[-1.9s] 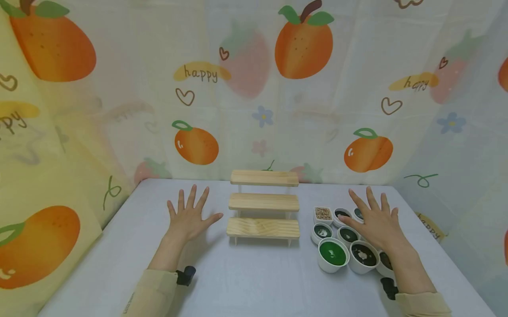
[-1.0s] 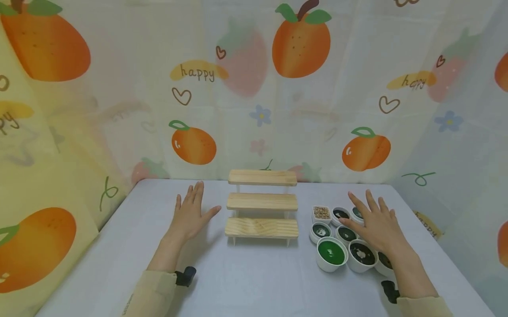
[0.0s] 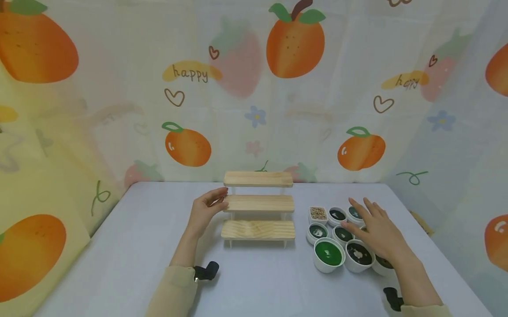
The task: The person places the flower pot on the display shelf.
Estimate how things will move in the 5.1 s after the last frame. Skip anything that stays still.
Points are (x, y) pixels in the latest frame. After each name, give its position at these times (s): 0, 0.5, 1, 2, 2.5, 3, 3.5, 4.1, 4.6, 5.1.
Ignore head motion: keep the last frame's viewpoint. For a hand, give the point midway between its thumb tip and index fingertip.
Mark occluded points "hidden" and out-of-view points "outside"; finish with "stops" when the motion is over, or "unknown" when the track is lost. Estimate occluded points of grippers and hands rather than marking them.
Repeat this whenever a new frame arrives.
small round white pot with teal and brown top: (383, 264) (383, 264) (383, 264) (384, 260) (384, 261) (384, 260) (387, 256) (384, 235) (359, 217) (331, 201)
right hand: (341, 211) (358, 212) (375, 231) (377, 254) (378, 256) (378, 255) (381, 252) (379, 232) (354, 215) (326, 200)

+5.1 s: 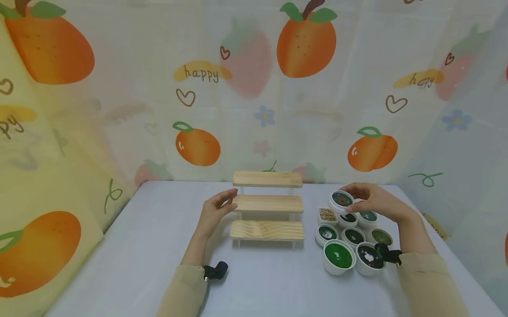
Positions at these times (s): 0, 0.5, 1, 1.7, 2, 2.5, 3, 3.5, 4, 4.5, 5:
small round white pot with teal and brown top: (341, 202) (320, 187) (300, 181) (275, 175) (263, 172) (250, 172) stops
right hand: (336, 201) (314, 187) (295, 180) (271, 174) (259, 171) (246, 170) (244, 167) (247, 164) (262, 158) (283, 164) (306, 180)

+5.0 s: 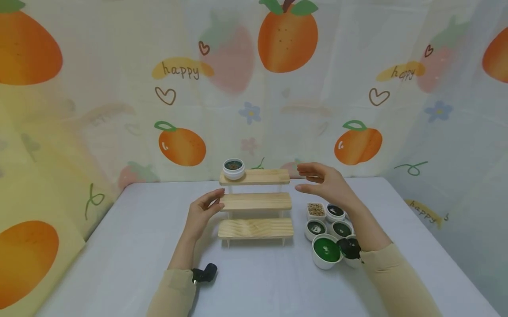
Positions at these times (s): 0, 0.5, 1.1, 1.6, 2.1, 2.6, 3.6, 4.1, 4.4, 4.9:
white cup-shaped pot with black top: (352, 253) (352, 253) (352, 253) (352, 253) (352, 253) (356, 250) (355, 247) (356, 245) (357, 240) (352, 226)
right hand: (292, 177) (317, 196) (338, 222) (343, 235) (346, 242) (348, 246) (349, 247) (349, 244) (350, 239) (346, 226)

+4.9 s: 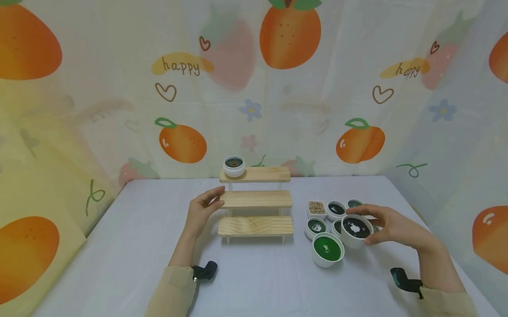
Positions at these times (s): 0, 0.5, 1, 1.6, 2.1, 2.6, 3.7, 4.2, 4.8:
white cup-shaped pot with black top: (356, 231) (341, 214) (333, 204) (322, 192) (304, 180) (292, 177) (267, 164) (260, 163) (259, 163)
right hand: (347, 225) (334, 208) (325, 198) (313, 187) (298, 175) (286, 172) (261, 157) (255, 156) unknown

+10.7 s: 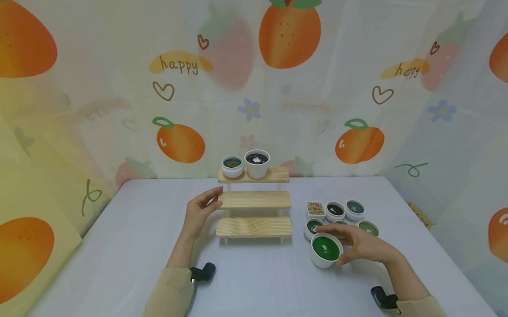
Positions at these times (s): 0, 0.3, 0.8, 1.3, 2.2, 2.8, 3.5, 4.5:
white cup-shaped pot with bright green top: (325, 250) (325, 249) (324, 247) (322, 246) (313, 225) (303, 204) (295, 180) (289, 168)
right hand: (321, 245) (320, 244) (319, 242) (316, 240) (308, 219) (299, 198) (291, 175) (285, 161)

